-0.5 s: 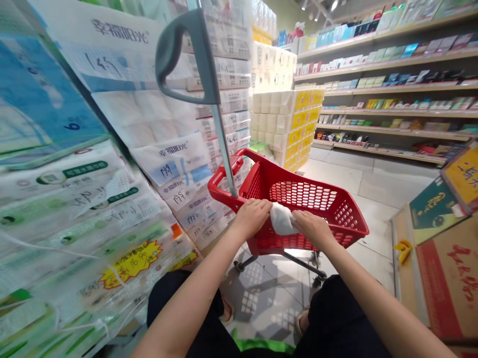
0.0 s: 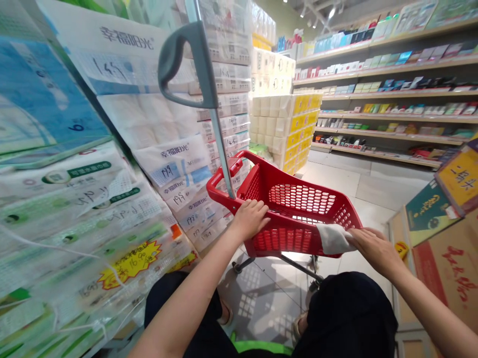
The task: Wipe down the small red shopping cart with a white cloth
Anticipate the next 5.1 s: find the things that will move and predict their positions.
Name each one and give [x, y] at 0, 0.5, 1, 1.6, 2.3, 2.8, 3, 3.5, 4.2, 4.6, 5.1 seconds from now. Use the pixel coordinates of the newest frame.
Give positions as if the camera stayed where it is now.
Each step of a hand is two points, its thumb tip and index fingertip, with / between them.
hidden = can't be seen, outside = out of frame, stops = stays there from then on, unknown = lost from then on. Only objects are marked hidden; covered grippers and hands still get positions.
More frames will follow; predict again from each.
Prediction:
small red shopping cart: [285, 209] [285, 215] [291, 213] [291, 223] [298, 222] [299, 221] [295, 224] [286, 225] [289, 221] [286, 221] [282, 217]
white cloth: [335, 239] [320, 258] [300, 263] [325, 293] [315, 288] [293, 287] [290, 287] [326, 279] [311, 219] [307, 210] [303, 271]
left hand: [271, 219]/[267, 214] [264, 213]/[258, 210] [266, 212]/[267, 211] [270, 224]/[269, 228] [275, 220]/[276, 222] [273, 228]/[274, 231] [262, 233]/[270, 229] [269, 242]/[266, 218] [298, 304]/[284, 294] [292, 300]/[278, 291] [309, 306]/[295, 259]
right hand: [350, 240]/[347, 236] [338, 264]/[337, 260] [315, 271]/[313, 264] [347, 298]/[339, 283] [340, 291]/[340, 285] [316, 294]/[316, 288] [326, 301]/[306, 286] [358, 278]/[338, 260] [318, 212]/[324, 195] [316, 210]/[316, 192] [308, 291]/[302, 267]

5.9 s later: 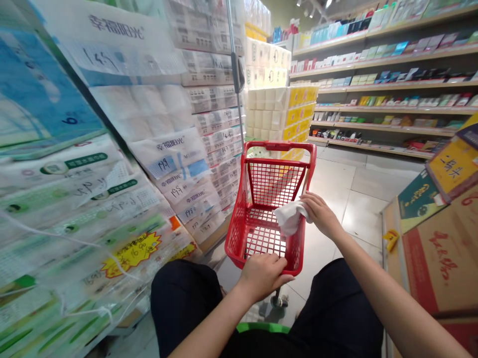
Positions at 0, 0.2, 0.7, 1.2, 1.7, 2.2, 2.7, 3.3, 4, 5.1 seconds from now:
small red shopping cart: [270, 207] [269, 207] [270, 201] [276, 199] [287, 195] [300, 196] [300, 197] [299, 198] [295, 197] [293, 197]
white cloth: [291, 216] [283, 230] [274, 246] [279, 224] [251, 233] [283, 213] [286, 212] [283, 216] [252, 224] [255, 226]
left hand: [295, 282]/[281, 268] [287, 279]/[273, 268] [272, 271]/[263, 261] [270, 259]/[261, 257] [260, 245]/[253, 246] [254, 235]/[251, 237] [255, 234]/[248, 237] [247, 236]/[238, 238] stops
right hand: [306, 208]/[298, 205] [297, 225]/[291, 223] [284, 252]/[282, 244] [289, 221]/[288, 219] [259, 241]/[258, 235] [295, 217]/[295, 215] [291, 218]/[289, 213] [306, 219]/[296, 211] [268, 230]/[261, 220] [273, 232]/[264, 219]

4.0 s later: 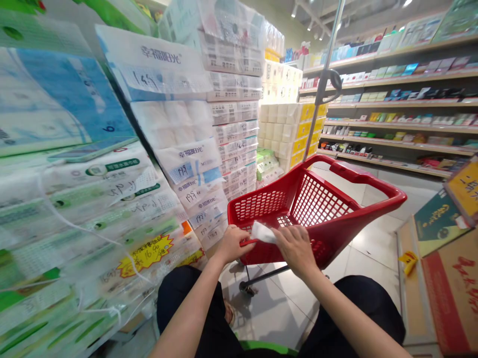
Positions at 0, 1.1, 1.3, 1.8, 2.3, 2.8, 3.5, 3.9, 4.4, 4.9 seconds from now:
small red shopping cart: [308, 209] [307, 209] [307, 209] [304, 209] [304, 208] [299, 209] [300, 208] [293, 207] [288, 205] [288, 204]
white cloth: [264, 234] [268, 236] [256, 245] [303, 226] [281, 231] [317, 215] [287, 231] [290, 223] [294, 242] [317, 217]
left hand: [253, 244]/[246, 246] [256, 245]/[249, 248] [255, 248]/[252, 248] [262, 248]/[253, 250] [272, 245]/[267, 240] [264, 241]/[263, 240] [275, 239]/[270, 242] [280, 242]/[281, 236] [282, 227]/[289, 219] [282, 229]/[290, 220]
right hand: [280, 241]/[273, 230] [286, 244]/[277, 230] [265, 254]/[259, 240] [312, 228]/[309, 223] [291, 233]/[290, 230] [338, 218]/[326, 204] [283, 256]/[288, 236] [295, 241]/[293, 228] [275, 251]/[274, 248] [304, 216]/[306, 212]

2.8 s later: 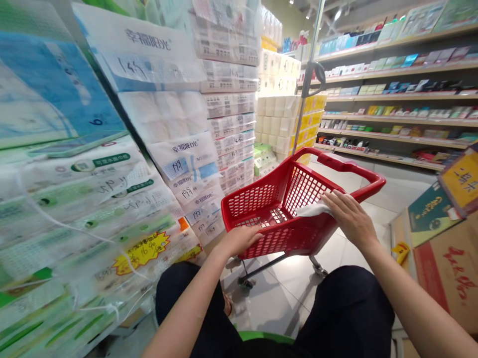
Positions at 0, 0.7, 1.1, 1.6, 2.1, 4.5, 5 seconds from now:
small red shopping cart: [297, 204] [299, 202] [291, 202] [286, 200] [286, 199] [284, 193] [286, 194]
white cloth: [315, 209] [285, 226] [288, 218] [292, 236] [315, 212] hidden hidden
left hand: [262, 235]/[262, 234] [274, 233]/[268, 236] [278, 236]/[279, 230] [280, 222]/[288, 214] [280, 223]/[288, 215] [282, 217]/[288, 208] [283, 218]/[289, 210]
right hand: [336, 212]/[324, 199] [281, 250]/[286, 230] [293, 236]/[291, 223] [273, 246]/[272, 242] [303, 210]/[304, 206] unknown

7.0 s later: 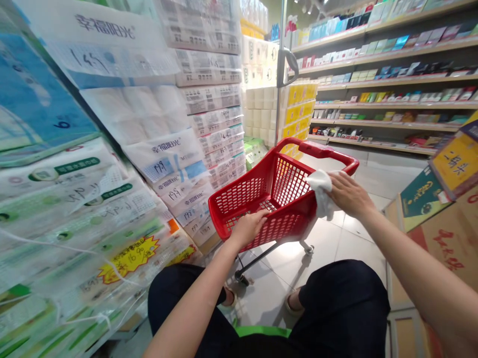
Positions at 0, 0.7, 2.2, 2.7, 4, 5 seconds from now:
small red shopping cart: [279, 195] [281, 196] [274, 190] [272, 191] [305, 190] [305, 194]
white cloth: [322, 191] [273, 221] [266, 243] [275, 239] [344, 243] [350, 237]
left hand: [266, 220]/[270, 214] [265, 221]/[263, 214] [248, 225]/[248, 224] [251, 228]/[253, 225] [309, 221]/[308, 214] [318, 214]/[310, 212]
right hand: [327, 193]/[320, 184] [274, 221]/[271, 216] [261, 230]/[267, 233] [269, 233]/[277, 234] [339, 229]/[342, 238] [342, 229]/[350, 235]

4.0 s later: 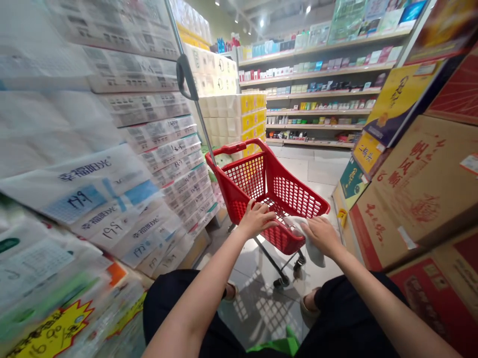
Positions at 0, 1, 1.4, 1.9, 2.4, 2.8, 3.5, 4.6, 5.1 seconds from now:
small red shopping cart: [267, 194] [268, 198] [267, 197] [266, 199] [266, 197] [268, 197] [266, 198] [265, 200] [263, 203]
white cloth: [308, 237] [311, 230] [295, 227] [301, 226] [323, 231] [325, 224] hidden [341, 226] [338, 225]
left hand: [275, 224]/[274, 216] [282, 215]/[276, 214] [277, 216]/[272, 214] [277, 218]/[272, 216] [266, 210]/[265, 209] [272, 208]/[271, 209] [273, 207]/[270, 209] [271, 212]/[267, 213] [268, 215]/[263, 217]
right hand: [301, 224]/[305, 232] [304, 224]/[311, 228] [292, 223]/[293, 223] [303, 232]/[299, 224] [320, 244]/[309, 232] [325, 232]/[340, 222] unknown

